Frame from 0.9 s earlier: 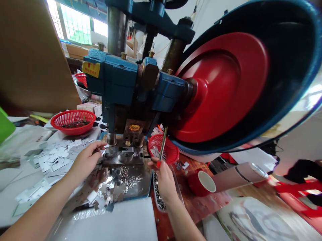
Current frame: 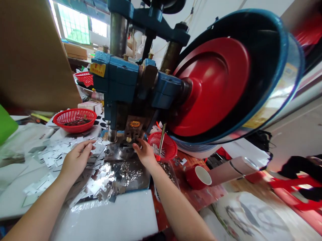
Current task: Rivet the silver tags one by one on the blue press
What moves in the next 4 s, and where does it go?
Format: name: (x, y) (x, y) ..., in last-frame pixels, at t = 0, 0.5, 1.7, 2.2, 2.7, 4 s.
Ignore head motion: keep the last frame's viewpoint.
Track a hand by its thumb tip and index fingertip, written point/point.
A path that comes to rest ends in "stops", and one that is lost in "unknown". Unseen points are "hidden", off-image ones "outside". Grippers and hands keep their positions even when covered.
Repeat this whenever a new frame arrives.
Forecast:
flat silver metal tag: hidden hidden hidden (86, 176) (101, 182) (123, 145)
left hand: (92, 144)/(94, 141) (104, 156)/(105, 157) (97, 149)/(101, 146) (89, 178)/(95, 174) (94, 179)/(92, 181) (123, 143)/(124, 143)
right hand: (133, 145)/(135, 142) (141, 160)/(139, 157) (129, 148)/(127, 149) (129, 144)/(128, 143) (139, 154)/(136, 154) (128, 144)/(129, 142)

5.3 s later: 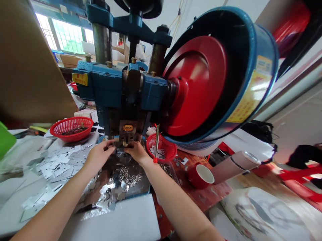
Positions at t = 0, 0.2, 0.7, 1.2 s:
flat silver metal tag: (114, 141) (114, 145) (125, 150) (124, 149)
left hand: (114, 146)/(114, 142) (114, 147)/(115, 146) (118, 148)/(120, 148) (121, 146)/(124, 147)
right hand: (124, 149)/(123, 148) (126, 147)/(125, 147) (133, 151)/(128, 150) (132, 152)/(124, 149)

